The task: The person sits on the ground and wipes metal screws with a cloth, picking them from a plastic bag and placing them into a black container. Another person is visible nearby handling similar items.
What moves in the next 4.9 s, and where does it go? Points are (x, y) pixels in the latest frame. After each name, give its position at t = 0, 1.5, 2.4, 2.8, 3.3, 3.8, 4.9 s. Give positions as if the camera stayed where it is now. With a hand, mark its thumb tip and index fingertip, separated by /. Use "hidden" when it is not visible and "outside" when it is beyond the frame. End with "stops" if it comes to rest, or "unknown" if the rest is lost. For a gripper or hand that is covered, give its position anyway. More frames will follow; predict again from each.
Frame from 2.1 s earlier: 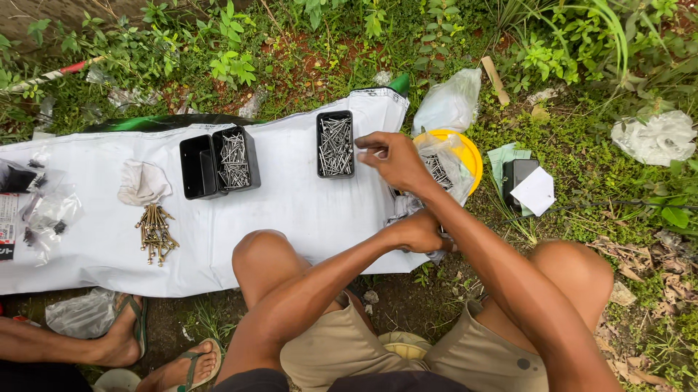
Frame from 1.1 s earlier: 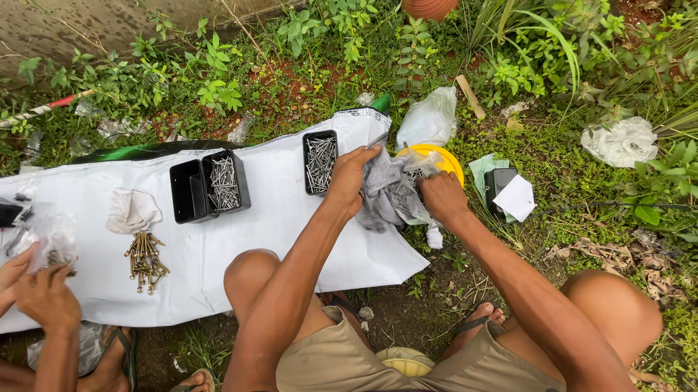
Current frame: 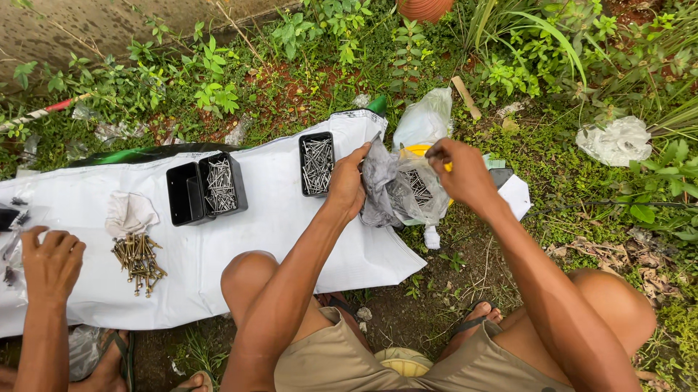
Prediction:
grey cloth rag: (378, 183) (401, 191) (407, 200) (409, 196) (404, 199) stops
silver screw: (429, 159) (408, 162) (412, 161) (422, 154) (405, 161) stops
left hand: (369, 143)/(378, 150) (403, 162)/(405, 157) (415, 167)/(426, 164) (416, 168)/(427, 164) (410, 168)/(405, 167) (414, 171)/(412, 166) (412, 173)/(408, 164)
right hand: (432, 167)/(427, 161) (411, 171)/(415, 143) (416, 161)/(418, 158) (433, 144)/(432, 148) (414, 161)/(422, 165) (419, 155)/(420, 160) (413, 157)/(420, 163)

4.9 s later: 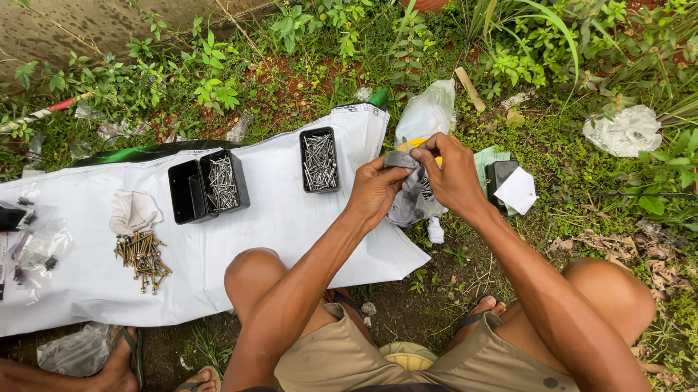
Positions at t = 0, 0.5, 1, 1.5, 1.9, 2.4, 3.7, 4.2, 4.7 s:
grey cloth rag: (406, 194) (409, 220) (426, 249) (383, 188) (380, 180) (382, 180) (396, 187) stops
silver screw: (412, 155) (362, 161) hidden hidden hidden hidden hidden hidden hidden
left hand: (414, 166)/(410, 157) (433, 234)/(431, 227) (442, 247)/(442, 242) (375, 145)/(380, 146) (363, 138)/(375, 139) (368, 137)/(379, 138) (393, 154)/(395, 146) stops
right hand: (415, 150)/(422, 156) (361, 162)/(366, 157) (375, 156)/(373, 151) (427, 188)/(423, 191) (422, 191)/(417, 193) (429, 190)/(422, 187) (404, 167)/(408, 160) (398, 169)/(403, 178) (399, 171)/(405, 178)

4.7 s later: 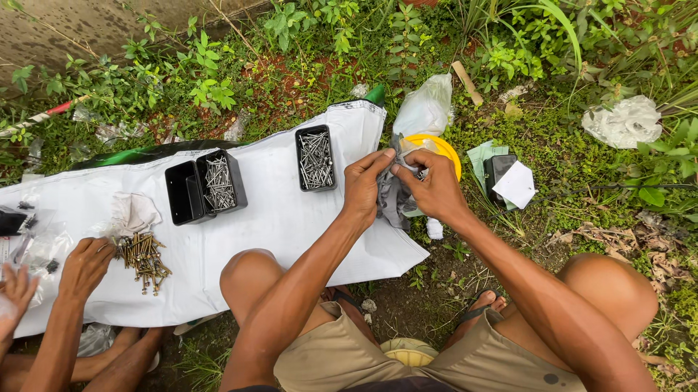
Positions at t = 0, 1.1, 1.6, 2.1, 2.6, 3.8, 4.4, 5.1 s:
grey cloth rag: (394, 187) (395, 186) (396, 188) (394, 195) (400, 190) (391, 225) (414, 227) (391, 192)
silver screw: (396, 160) (399, 158) (400, 158) (397, 162) (406, 144) (331, 166) hidden hidden
left hand: (392, 152)/(393, 148) (393, 152)/(395, 146) (397, 152)/(395, 145) (394, 151)/(393, 146) (397, 150)/(405, 152) (436, 263)/(429, 235) (419, 234)/(420, 227) (384, 150)/(383, 156)
right hand: (395, 168)/(401, 175) (400, 165)/(406, 172) (400, 163)/(407, 169) (395, 173)/(406, 178) (414, 142)/(414, 136) (337, 169)/(333, 163) (414, 165)/(412, 163) (425, 184)/(422, 181)

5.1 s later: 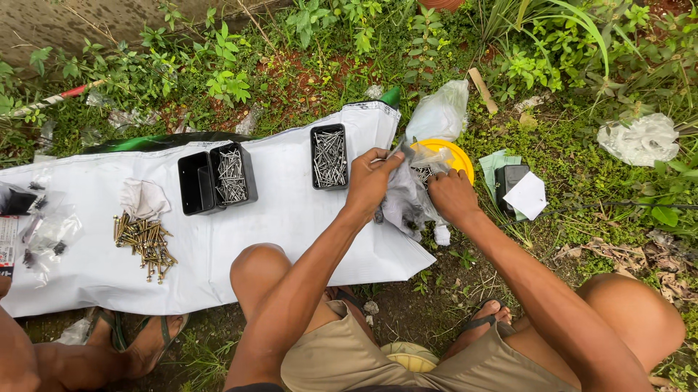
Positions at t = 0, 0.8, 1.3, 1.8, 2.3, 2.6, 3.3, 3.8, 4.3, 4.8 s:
grey cloth rag: (405, 196) (410, 197) (416, 201) (415, 196) (413, 199) (414, 197) (425, 204) (418, 204) stops
silver screw: hidden (429, 150) (422, 160) (423, 162) (417, 165) (417, 162) (428, 162) (430, 150) (420, 165) (427, 162)
left hand: (401, 154)/(398, 160) (408, 153)/(417, 167) (418, 157)/(422, 168) (414, 158)/(419, 156) (406, 148)/(409, 167) (407, 151)/(415, 153) (424, 171)/(429, 170) (414, 163)/(422, 158) (409, 161)/(418, 162) (415, 164)/(425, 164)
right hand: (436, 189)/(434, 187) (435, 155)/(435, 145) (429, 166)/(422, 163) (425, 172)/(428, 161) (417, 177)/(422, 164) (424, 172)/(428, 175) (434, 157)/(435, 152) (454, 164)/(441, 143) (428, 174)/(424, 168) (432, 163)/(431, 159)

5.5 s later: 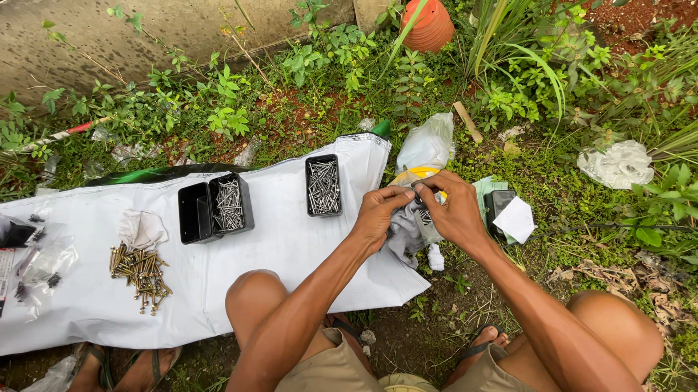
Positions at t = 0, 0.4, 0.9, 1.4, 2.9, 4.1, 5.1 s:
silver screw: (414, 191) (418, 186) (428, 175) (411, 185) (417, 183) (419, 183) (405, 186)
left hand: (413, 194)/(413, 194) (414, 195)/(414, 194) (405, 190)/(409, 189) (410, 192)/(410, 189) (412, 194)/(416, 190) (412, 192)/(416, 189) (399, 189)/(404, 188)
right hand: (419, 186)/(415, 189) (422, 180)/(421, 182) (439, 171)/(432, 170) (417, 187)/(413, 182) (424, 179)/(420, 176) (424, 180)/(420, 177) (416, 184)/(413, 179)

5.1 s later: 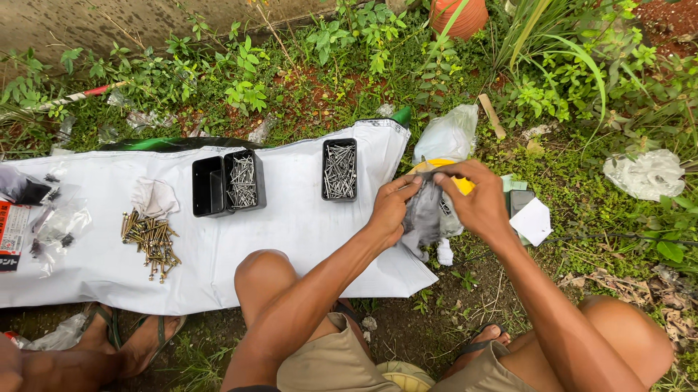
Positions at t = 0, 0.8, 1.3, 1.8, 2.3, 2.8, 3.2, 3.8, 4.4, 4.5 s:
grey cloth rag: (422, 216) (416, 252) (414, 232) (415, 216) (408, 213) (417, 205) (421, 210) (421, 213) (416, 205) (414, 204)
silver screw: (429, 175) (360, 171) hidden hidden hidden hidden hidden hidden hidden hidden
silver screw: hidden hidden hidden hidden hidden (425, 174) (427, 180) (428, 184) (417, 191) (416, 193)
left hand: (422, 178)/(427, 178) (431, 241)/(423, 229) (426, 208)/(419, 209) (418, 179)/(413, 189) (407, 169)/(410, 177) (413, 169)/(420, 172) (422, 175)/(423, 171) (426, 176)/(425, 172) (413, 165)/(416, 164) (407, 162)/(412, 162)
right hand: (441, 174)/(439, 168) (362, 166)/(362, 163) (419, 157)/(416, 155) (444, 206)/(441, 209) (450, 198)/(443, 194) (429, 181)/(436, 177) (427, 186)/(442, 166) (428, 191)/(445, 172) (419, 190)/(436, 172) (416, 195)/(424, 180)

